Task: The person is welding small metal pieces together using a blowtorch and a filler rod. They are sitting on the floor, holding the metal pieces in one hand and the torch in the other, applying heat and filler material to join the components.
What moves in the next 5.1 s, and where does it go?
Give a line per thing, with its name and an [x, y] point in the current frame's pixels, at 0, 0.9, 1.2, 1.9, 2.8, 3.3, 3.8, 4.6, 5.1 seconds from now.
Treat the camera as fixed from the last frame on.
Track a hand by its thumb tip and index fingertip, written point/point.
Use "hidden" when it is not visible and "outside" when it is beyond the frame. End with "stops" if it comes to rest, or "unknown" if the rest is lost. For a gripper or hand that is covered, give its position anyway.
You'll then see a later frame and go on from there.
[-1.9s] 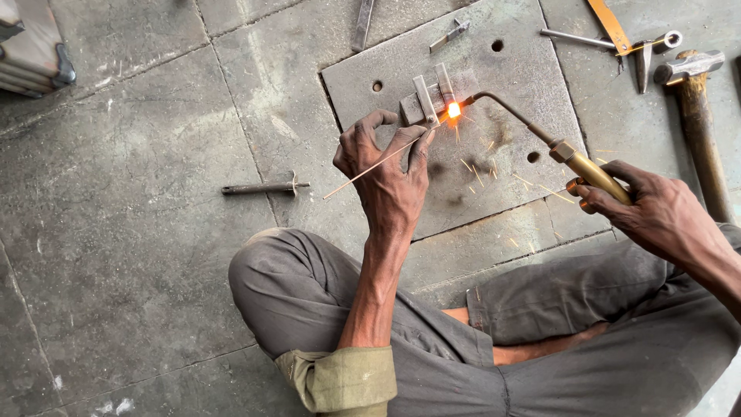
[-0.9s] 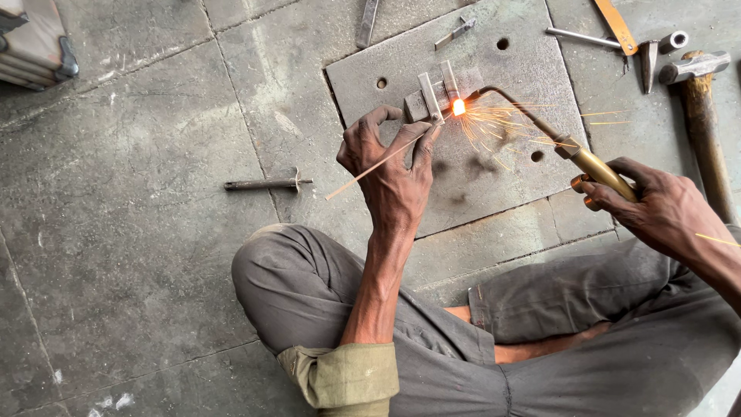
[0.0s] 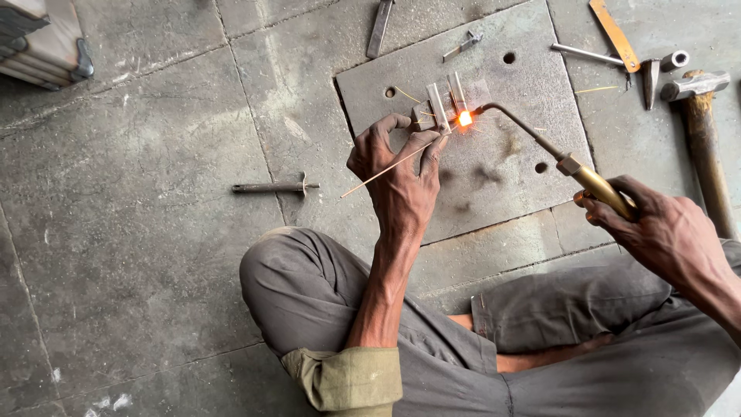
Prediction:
brass gas welding torch: [570, 166] [569, 167] [569, 168] [566, 165] [565, 165] [588, 142] [583, 146] [578, 143] [577, 145]
thin copper filler rod: [398, 161] [399, 159] [402, 159] [398, 160] [397, 159] [325, 67] [324, 53] [339, 57] [339, 59]
left hand: [447, 146]/[437, 138] [443, 145]/[434, 137] [442, 145]/[433, 135] [442, 144]/[433, 136] [441, 139]/[429, 136] [395, 72]/[379, 73] [402, 74]/[389, 78] [410, 82]/[396, 86] [410, 85]/[395, 89]
right hand: [589, 217]/[611, 206] [590, 218]/[611, 199] [591, 218]/[614, 200] [590, 214]/[615, 197] [589, 214]/[613, 199] [621, 179]/[620, 168] [616, 181]/[610, 168] stops

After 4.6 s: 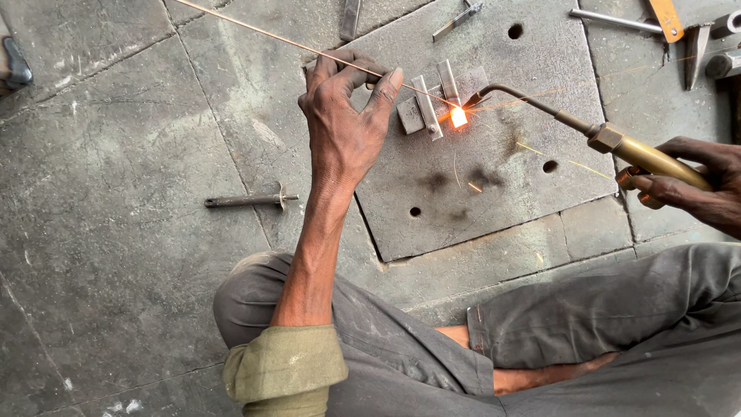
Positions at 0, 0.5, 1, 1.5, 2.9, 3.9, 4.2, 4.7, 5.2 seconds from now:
thin copper filler rod: [315, 51] [316, 53] [312, 53] [306, 52] [316, 52] [314, 55] [318, 54] [333, 57] [336, 53]
right hand: [642, 184]/[640, 165] [643, 185]/[638, 164] [631, 185]/[633, 173] [637, 190]/[643, 177] [644, 182]/[643, 162] [646, 180]/[648, 161] [649, 182]/[649, 161] [653, 186]/[650, 158] [664, 175]/[662, 153]

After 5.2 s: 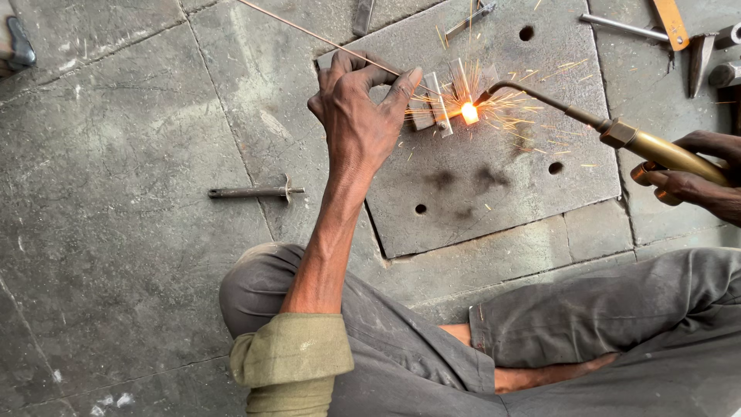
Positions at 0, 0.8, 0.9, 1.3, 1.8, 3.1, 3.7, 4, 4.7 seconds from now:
thin copper filler rod: [345, 49] [351, 51] [352, 52] [351, 53] [351, 53] [363, 54] stops
right hand: [662, 179]/[660, 157] [655, 185]/[666, 161] [652, 183]/[665, 160] [645, 178]/[662, 166] [648, 181]/[666, 164] [659, 187]/[669, 163] [657, 187]/[663, 177] [657, 188]/[661, 182] [659, 188]/[663, 166]

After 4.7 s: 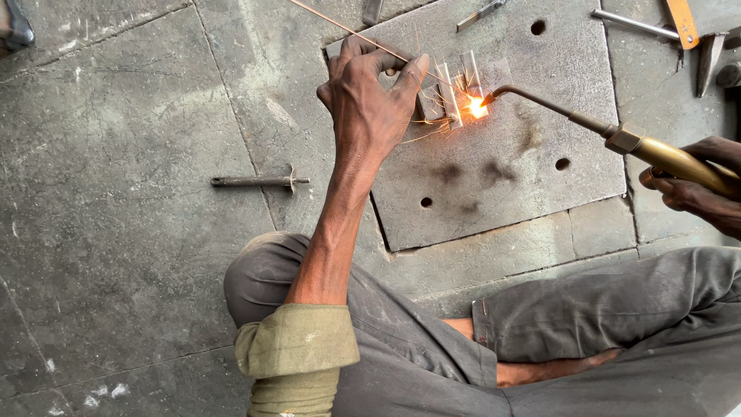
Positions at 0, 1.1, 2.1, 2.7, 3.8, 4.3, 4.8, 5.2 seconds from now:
brass gas welding torch: [623, 140] [624, 131] [622, 131] [623, 133] [669, 120] [593, 121] [580, 132] [573, 135]
thin copper filler rod: [373, 43] [374, 44] [375, 43] [372, 44] [355, 74] [358, 91] [361, 94] [359, 99]
left hand: [426, 70]/[408, 75] [421, 63]/[403, 69] [418, 63]/[403, 69] [415, 63]/[398, 68] [425, 79]/[416, 71] [443, 80]/[436, 67] [446, 95]/[437, 82] [442, 100]/[433, 87]
right hand: [656, 186]/[660, 164] [652, 178]/[666, 155] [654, 178]/[667, 161] [657, 180]/[663, 169] [676, 159]/[674, 134] [616, 161]/[614, 145] [593, 180]/[606, 167] [587, 185]/[599, 169]

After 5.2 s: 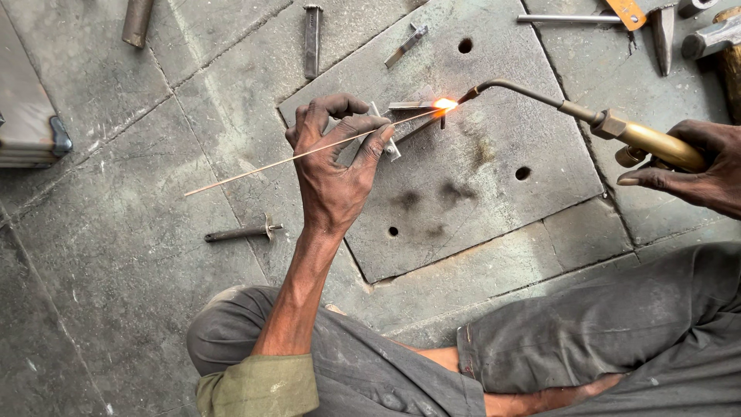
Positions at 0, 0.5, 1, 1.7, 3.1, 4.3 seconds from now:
brass gas welding torch: [609, 124] [639, 104] [606, 135] [598, 141] [594, 140] [591, 142]
thin copper filler rod: [313, 152] [290, 127] [329, 146] [337, 139] [331, 134] [332, 126]
left hand: [394, 136]/[385, 125] [384, 134]/[375, 132] [408, 148]/[395, 137] stops
right hand: [635, 181]/[651, 159] [643, 173]/[657, 154] [633, 185]/[653, 170] [628, 190]/[648, 176] [627, 191]/[642, 175] [624, 192]/[640, 172]

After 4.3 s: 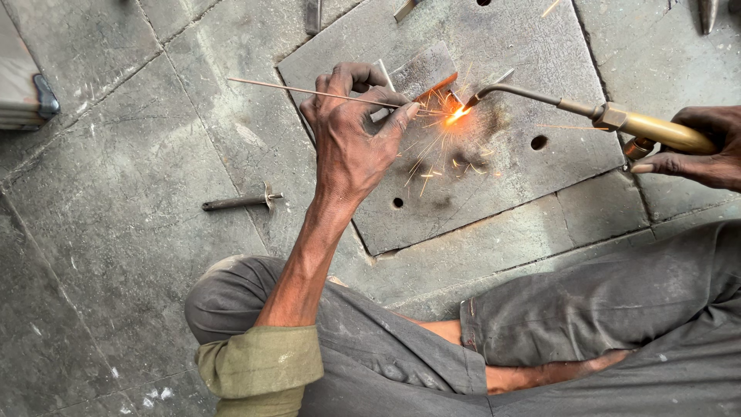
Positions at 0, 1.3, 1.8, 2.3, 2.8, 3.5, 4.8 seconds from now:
brass gas welding torch: [610, 117] outside outside [602, 84] [605, 88] [606, 86] [635, 67]
thin copper filler rod: [336, 95] [151, 135] [173, 150] [228, 58] [234, 23] [230, 2] [314, 44]
small metal bar with pin: [475, 100] outside [400, 51] [132, 109] stops
left hand: [418, 115]/[403, 105] [239, 106]/[273, 89] [208, 130]/[236, 112] [223, 49]/[240, 34] [261, 34]/[274, 33] [255, 27]/[254, 22] [283, 18]/outside
right hand: [643, 169]/[662, 148] outside [712, 69]/[702, 47] [641, 158]/[677, 126] [648, 162]/[686, 124] [646, 161]/[685, 116] [679, 150]/[731, 101]

